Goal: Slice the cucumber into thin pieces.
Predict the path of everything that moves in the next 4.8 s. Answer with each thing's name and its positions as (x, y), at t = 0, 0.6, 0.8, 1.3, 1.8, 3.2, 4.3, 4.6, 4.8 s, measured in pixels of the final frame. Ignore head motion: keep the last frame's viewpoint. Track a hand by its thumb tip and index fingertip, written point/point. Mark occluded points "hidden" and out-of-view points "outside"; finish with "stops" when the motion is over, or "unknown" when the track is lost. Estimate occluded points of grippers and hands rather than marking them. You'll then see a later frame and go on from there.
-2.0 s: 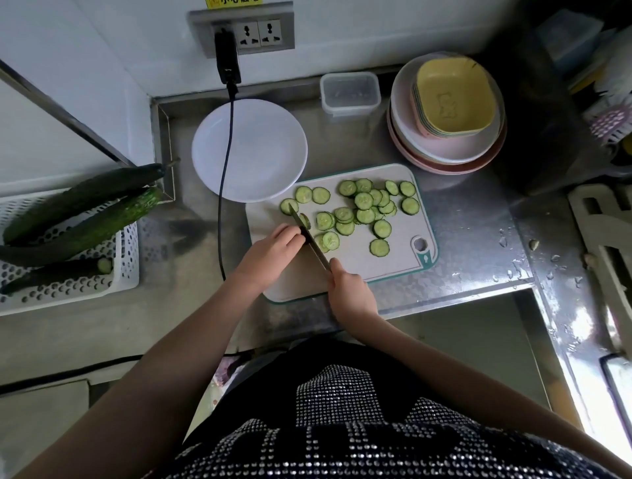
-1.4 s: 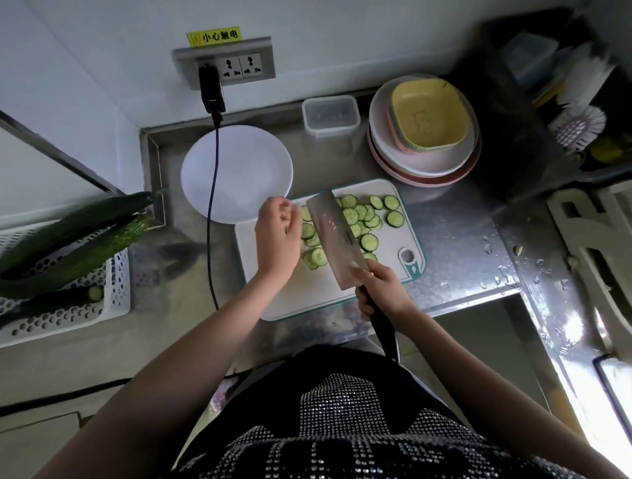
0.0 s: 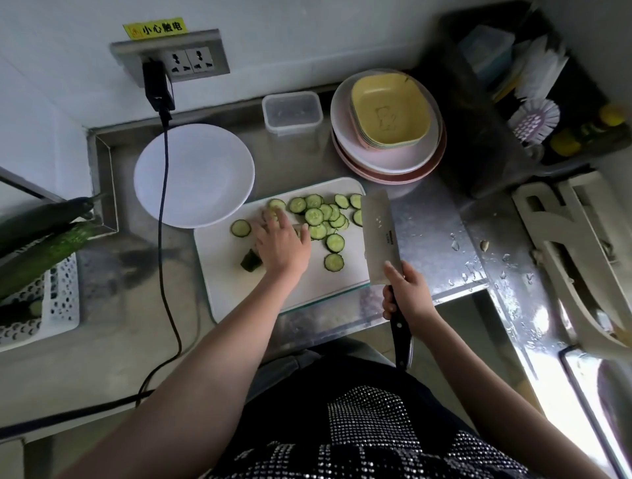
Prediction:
cleaver with black handle: (385, 257) (381, 256) (378, 255) (350, 248) (280, 259) (252, 271) (248, 273) (253, 269) (250, 268)
cucumber end piece: (251, 261) (251, 261) (247, 261) (237, 262) (227, 264) (220, 273) stops
left hand: (303, 226)/(274, 209) (245, 228)/(233, 216) (271, 222)/(270, 216) (249, 228)/(240, 221) (234, 268)/(235, 253) (231, 285)/(231, 276) (232, 282)/(230, 279) (231, 281)/(231, 274) (236, 278)/(234, 276)
right hand: (384, 266)/(383, 275) (380, 264)/(382, 275) (378, 264)/(378, 273) (354, 258)/(354, 269) (294, 275)/(301, 285) (274, 295)/(273, 293) (274, 296)/(274, 298) (267, 287)/(272, 294) (265, 287)/(270, 294)

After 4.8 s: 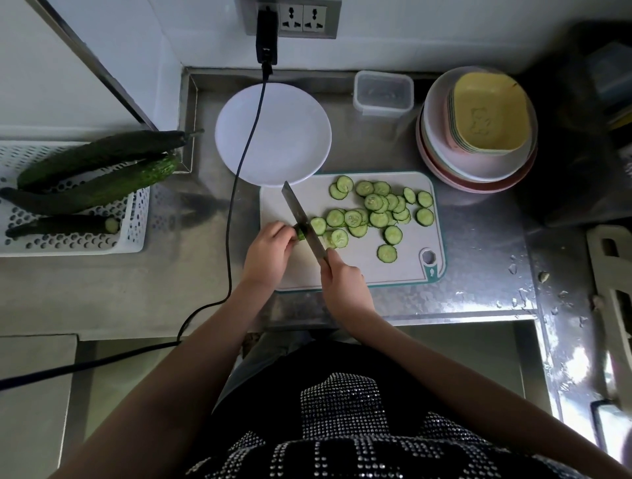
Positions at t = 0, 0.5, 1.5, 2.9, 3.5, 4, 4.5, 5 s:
cleaver with black handle: (312, 238) (310, 243) (318, 235) (304, 242) (345, 243) (375, 247) (385, 254) (411, 234)
left hand: (291, 244)/(291, 241) (295, 238)/(293, 244) (292, 247)/(294, 244) (287, 239)/(286, 234) (296, 233)/(297, 225) (352, 245)/(354, 235) (363, 219)/(359, 207) (304, 241)/(300, 213)
right hand: (322, 260)/(326, 268) (322, 266)/(326, 272) (326, 257)/(327, 264) (320, 269)/(322, 272) (348, 253)/(348, 266) (392, 262)/(397, 243) (407, 291)/(413, 271) (461, 240)/(458, 222)

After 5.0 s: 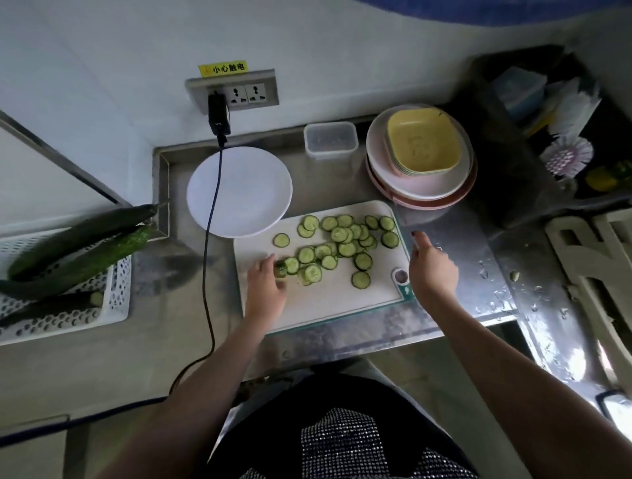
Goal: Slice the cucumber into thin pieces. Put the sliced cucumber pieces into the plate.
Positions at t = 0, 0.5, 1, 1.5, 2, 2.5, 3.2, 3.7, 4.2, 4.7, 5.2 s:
cleaver with black handle: (377, 257) (397, 237) (389, 234) (384, 237) (385, 244) (382, 243) (378, 245) (323, 205) (273, 197) (403, 241) (418, 261)
pile of cucumber slices: (336, 244) (336, 244) (332, 247) (340, 241) (328, 246) (342, 240) (330, 238) (307, 219) (307, 219) (307, 219) (337, 228)
left hand: (281, 282)/(273, 256) (266, 280)/(276, 254) (290, 260)/(283, 238) (331, 242)/(317, 218) (256, 238)/(262, 222) (358, 249)/(334, 214) (371, 238)/(363, 219) (311, 192)/(306, 171) (242, 195)/(241, 182) (308, 264)/(284, 239) (341, 288)/(319, 242)
right hand: (424, 254)/(418, 239) (411, 259)/(404, 247) (396, 250)/(394, 256) (388, 255)/(386, 260) (391, 260)/(388, 266) (384, 254)/(383, 265) (380, 254)/(379, 269) (324, 214)/(323, 227) (277, 203)/(275, 214) (410, 245)/(407, 255) (424, 268)/(420, 279)

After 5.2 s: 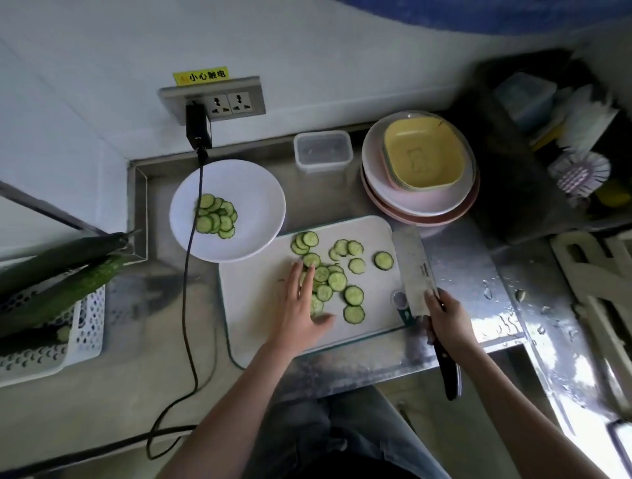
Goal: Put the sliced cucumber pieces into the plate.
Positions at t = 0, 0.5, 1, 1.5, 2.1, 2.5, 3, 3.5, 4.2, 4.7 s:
cleaver with black handle: (420, 284) (376, 291) (359, 291) (354, 291) (263, 225) (275, 229) (274, 225) (298, 213) (326, 238) (362, 237)
pile of cucumber slices: (332, 275) (333, 278) (323, 269) (315, 259) (239, 204) (204, 200) (215, 198) (232, 205) (235, 204) (228, 210)
left hand: (337, 315)/(312, 264) (352, 319)/(317, 262) (352, 302)/(352, 262) (348, 260)/(347, 244) (234, 190)/(232, 178) (271, 208)/(267, 183) (244, 205)/(239, 216) (227, 204)/(210, 187) (232, 205)/(204, 188) (323, 317)/(293, 267)
right hand: (426, 292)/(421, 304) (382, 299)/(385, 314) (362, 298)/(365, 314) (355, 298)/(359, 316) (265, 228)/(264, 242) (277, 230)/(277, 243) (284, 229)/(288, 246) (300, 216)/(301, 233) (333, 248)/(331, 262) (369, 240)/(372, 259)

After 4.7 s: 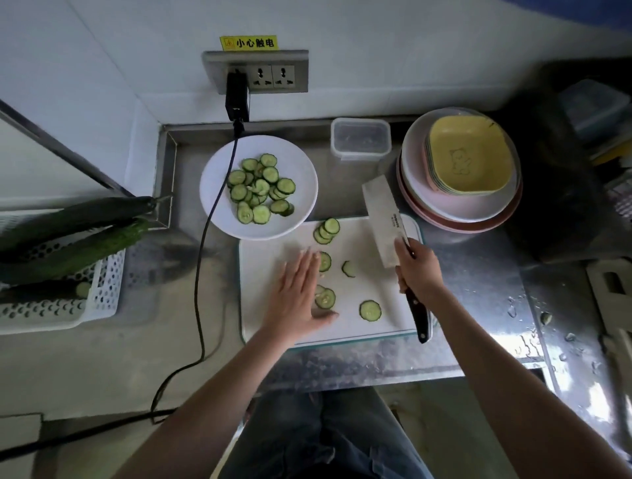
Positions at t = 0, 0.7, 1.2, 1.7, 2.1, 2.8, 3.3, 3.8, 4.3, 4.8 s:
cleaver with black handle: (390, 234) (370, 252) (399, 279) (388, 319) (338, 295) (286, 194) (301, 198) (311, 197) (353, 214) (384, 271)
pile of cucumber slices: (260, 190) (260, 190) (260, 190) (260, 190) (260, 190) (260, 190) (274, 186) (258, 186) stops
left hand: (339, 310)/(314, 256) (312, 292)/(285, 273) (313, 267)/(300, 242) (321, 268)/(316, 246) (332, 272)/(324, 252) (285, 176)/(291, 148) (271, 185)/(270, 161) (289, 196)/(287, 168) (286, 233)/(279, 205) (309, 281)/(307, 282)
right hand: (397, 239)/(397, 258) (378, 253)/(385, 267) (409, 290)/(406, 304) (390, 329)/(380, 349) (339, 306)/(329, 323) (286, 200)/(281, 220) (309, 204)/(305, 223) (319, 199)/(317, 220) (360, 220)/(360, 244) (390, 277)/(391, 302)

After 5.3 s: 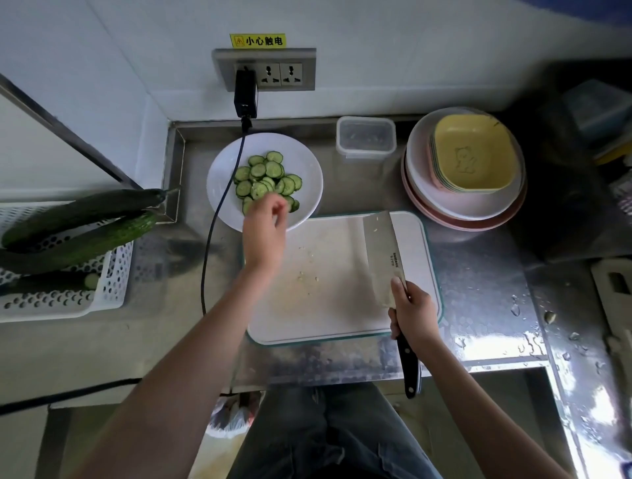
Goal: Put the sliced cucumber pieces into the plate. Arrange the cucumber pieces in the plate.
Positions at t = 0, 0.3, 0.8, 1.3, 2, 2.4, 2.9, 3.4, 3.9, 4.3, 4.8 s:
cleaver with black handle: (387, 271) (380, 279) (378, 275) (352, 289) (397, 294) (395, 299) (397, 285) (397, 283) (400, 278) stops
white cutting board with teal edge: (342, 278) (342, 278) (342, 278) (342, 278) (342, 278) (334, 301) (337, 298) (345, 298) stops
left hand: (284, 208)/(286, 208) (272, 217)/(276, 208) (259, 238)/(266, 238) (247, 251)/(258, 237) (286, 288)/(279, 266) (277, 295)/(258, 266) (247, 292)/(241, 277) (243, 250)/(244, 256) (255, 210)/(256, 194) (229, 202)/(218, 180) (210, 218)/(218, 213)
right hand: (394, 278)/(391, 300) (387, 285)/(383, 302) (389, 276)/(389, 302) (366, 293)/(370, 307) (405, 306)/(411, 292) (408, 310)/(413, 296) (405, 292)/(422, 277) (411, 288)/(422, 279) (319, 227)/(304, 210) (303, 202)/(284, 174) (324, 190)/(304, 167)

